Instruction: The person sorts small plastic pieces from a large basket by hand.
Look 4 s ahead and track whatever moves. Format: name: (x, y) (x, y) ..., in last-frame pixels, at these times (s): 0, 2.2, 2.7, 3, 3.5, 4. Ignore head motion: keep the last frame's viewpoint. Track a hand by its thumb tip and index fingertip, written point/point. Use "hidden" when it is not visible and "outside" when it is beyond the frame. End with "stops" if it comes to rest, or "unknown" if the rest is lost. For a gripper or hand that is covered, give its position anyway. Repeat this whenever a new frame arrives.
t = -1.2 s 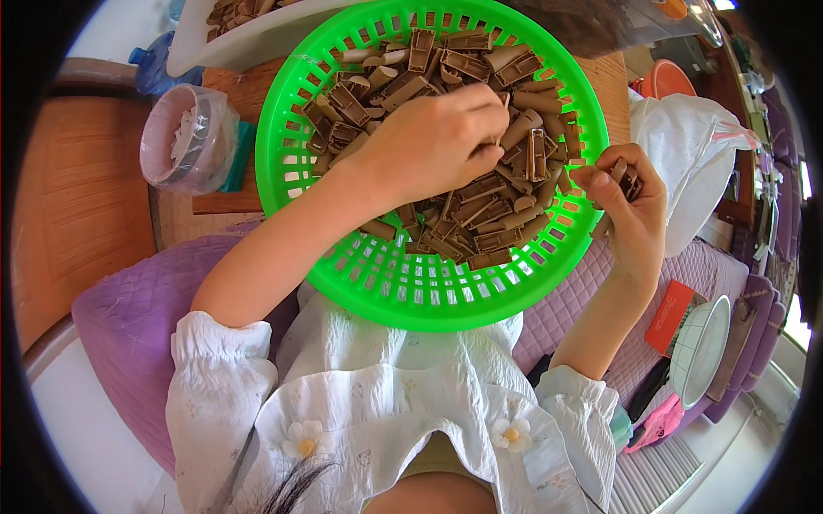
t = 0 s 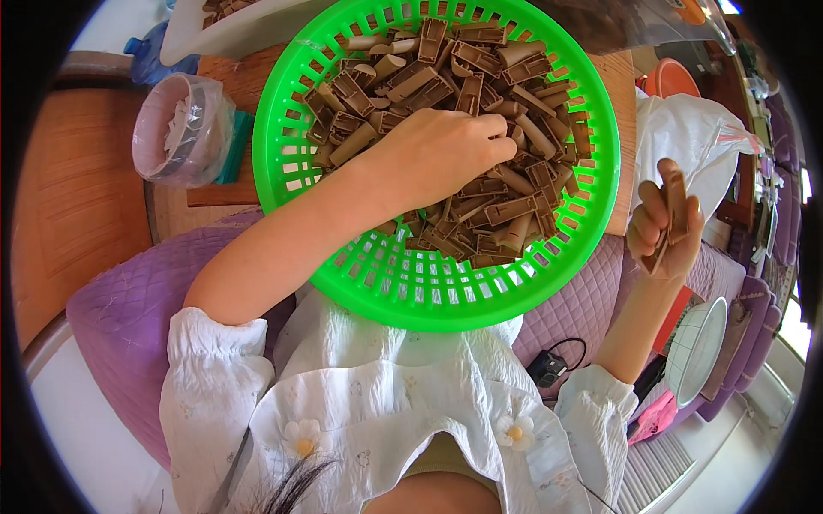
handful of brown plastic pieces: (669, 218) (534, 45) (574, 27) (593, 19) (523, 58) (601, 44)
handful of brown plastic pieces: hidden hidden outside (458, 35) (450, 46) (458, 32)
left hand: (477, 164)/(490, 153) (440, 34)/(418, 8) (425, 2)/outside (469, 46)/(471, 18) (451, 60)/(482, 29) (463, 38)/(455, 11)
right hand: (700, 211)/(646, 152) (501, 38)/(493, 14) (503, 31)/(511, 25) (581, 14)/outside (501, 85)/(526, 59) (570, 31)/(577, 24)

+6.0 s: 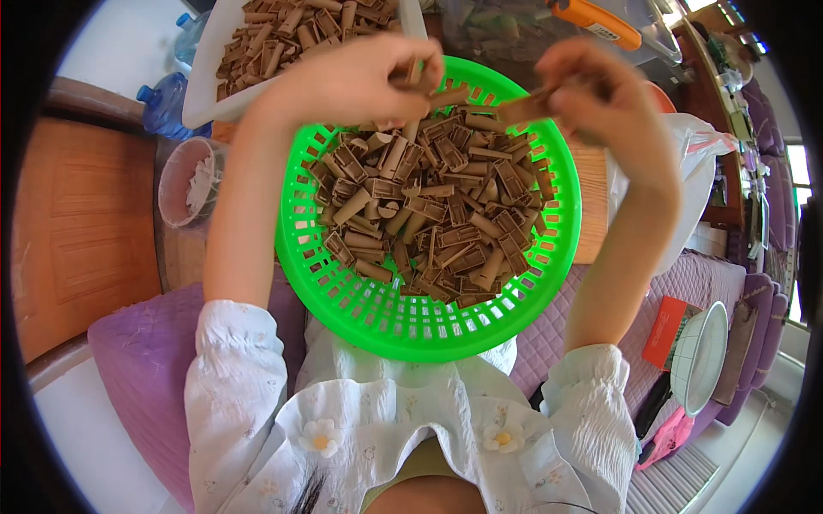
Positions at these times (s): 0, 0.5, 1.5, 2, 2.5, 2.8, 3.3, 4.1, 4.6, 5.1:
handful of brown plastic pieces: hidden hidden hidden (526, 233) (567, 211) (579, 215) (601, 224) (600, 218) (599, 214) (608, 216)
handful of brown plastic pieces: hidden hidden (469, 152) hidden hidden hidden (472, 122) (444, 136) (449, 138) (455, 141)

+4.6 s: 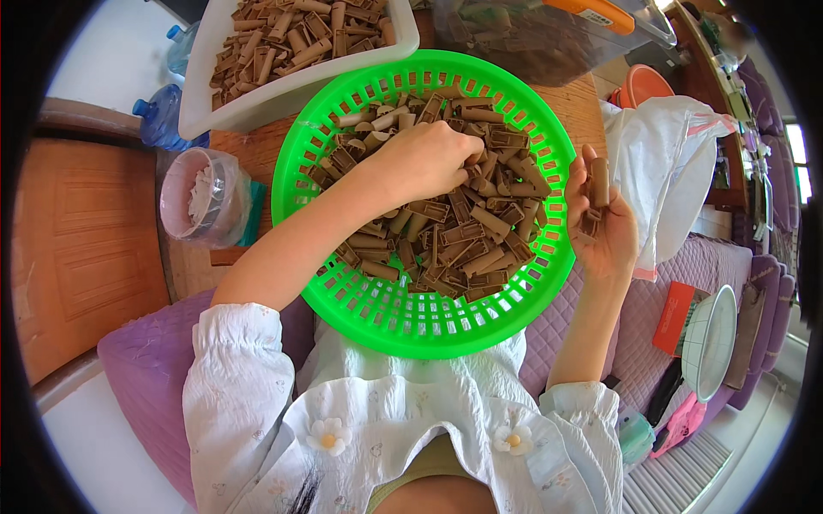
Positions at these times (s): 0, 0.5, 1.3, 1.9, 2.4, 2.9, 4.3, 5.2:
handful of brown plastic pieces: (595, 199) (605, 200) (620, 225) (606, 237) (596, 246) (611, 235) hidden (540, 106)
handful of brown plastic pieces: (440, 136) (445, 138) (477, 143) (516, 132) hidden hidden hidden hidden
left hand: (459, 175)/(462, 161) (457, 118)/(472, 120) (491, 164)/(495, 134) (515, 140)/(520, 115) (508, 203)/(514, 190) (495, 213)/(499, 207) (446, 192)/(463, 179) (455, 202)/(464, 189)
right hand: (603, 184)/(589, 149) (617, 189)/(613, 154) (635, 216)/(637, 169) (521, 254)/(528, 215) (582, 256)/(586, 230) (594, 242)/(600, 216) (516, 201)/(516, 188) (517, 99)/(529, 103)

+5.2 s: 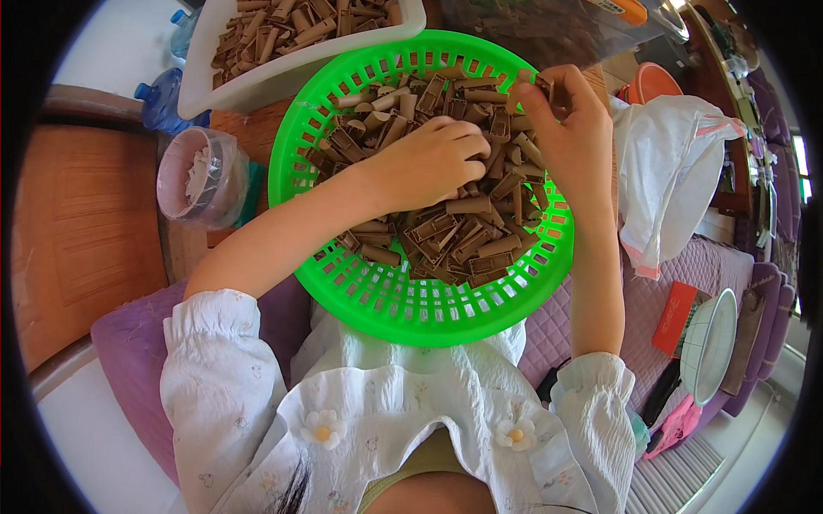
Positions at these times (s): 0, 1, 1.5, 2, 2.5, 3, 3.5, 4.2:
handful of brown plastic pieces: (550, 93) (544, 106) (568, 100) (537, 110) (529, 116) (527, 120) (524, 123) (499, 86)
handful of brown plastic pieces: hidden (444, 109) (438, 90) (431, 70) (419, 75) (407, 81) (413, 87) (421, 81)
left hand: (460, 188)/(470, 175) (457, 127)/(448, 116) (462, 157)/(471, 124) (445, 90)/(449, 77) (434, 173)/(432, 153) (418, 70)/(428, 68) (430, 88)/(438, 82) (427, 97)/(427, 79)
right hand: (527, 84)/(539, 89) (512, 105)/(521, 106) (541, 85)/(547, 92) (509, 102)/(515, 99) (503, 105)/(501, 91) (448, 203)/(446, 181) (497, 124)/(490, 102) (468, 90)/(477, 82)

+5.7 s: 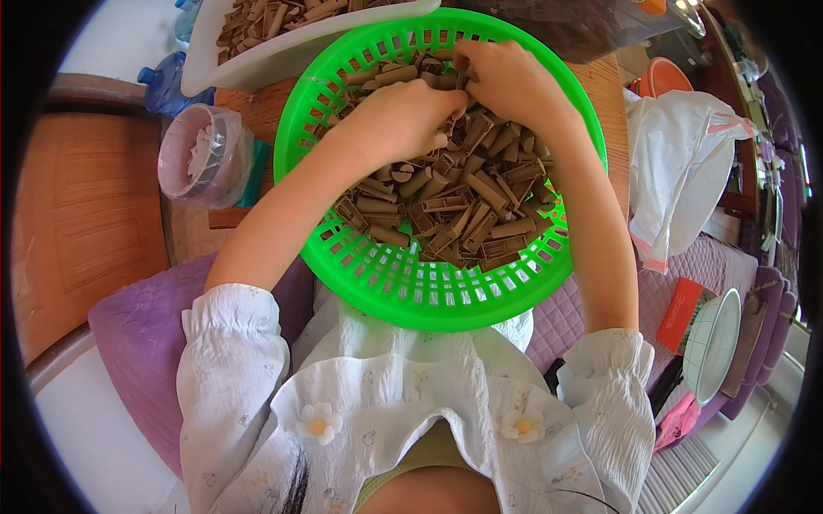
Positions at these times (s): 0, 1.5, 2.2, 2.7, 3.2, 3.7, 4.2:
handful of brown plastic pieces: hidden (540, 57) (688, 17) hidden hidden hidden hidden
handful of brown plastic pieces: (450, 121) (446, 77) outside hidden hidden hidden hidden
left hand: (439, 134)/(447, 111) (430, 91)/(441, 71) outside unknown
right hand: (476, 84)/(463, 66) (518, 56)/(516, 50) unknown

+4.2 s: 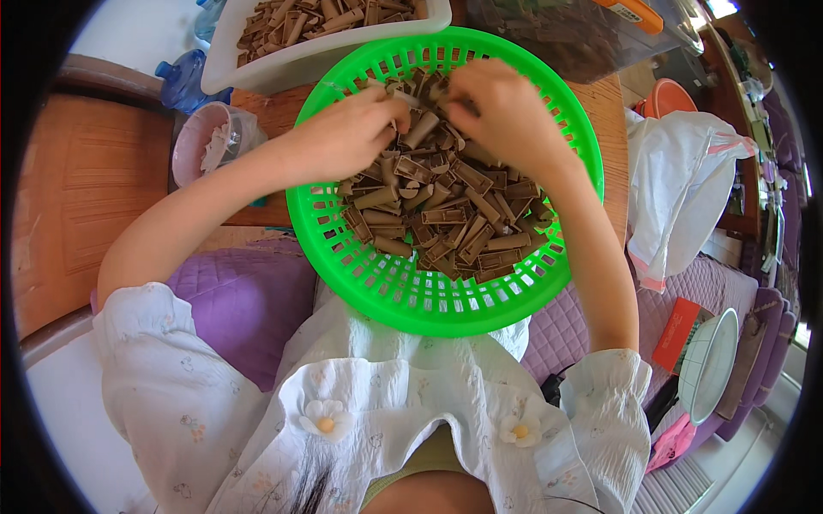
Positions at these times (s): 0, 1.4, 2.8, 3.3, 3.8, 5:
handful of brown plastic pieces: (460, 103) (582, 156) (584, 154) (593, 173) (601, 192) (570, 161)
handful of brown plastic pieces: hidden (413, 144) (450, 125) (447, 149) hidden (456, 160)
left hand: (396, 134)/(395, 124) (452, 116)/(452, 122) (449, 151)/(447, 125) (455, 176)/(456, 157) (471, 183)/(478, 156) (445, 173)/(449, 158)
right hand: (456, 110)/(460, 99) (564, 158)/(557, 146) (571, 150)/(580, 146) (523, 198)/(515, 185) (579, 201)/(568, 183) (569, 176)/(550, 134)

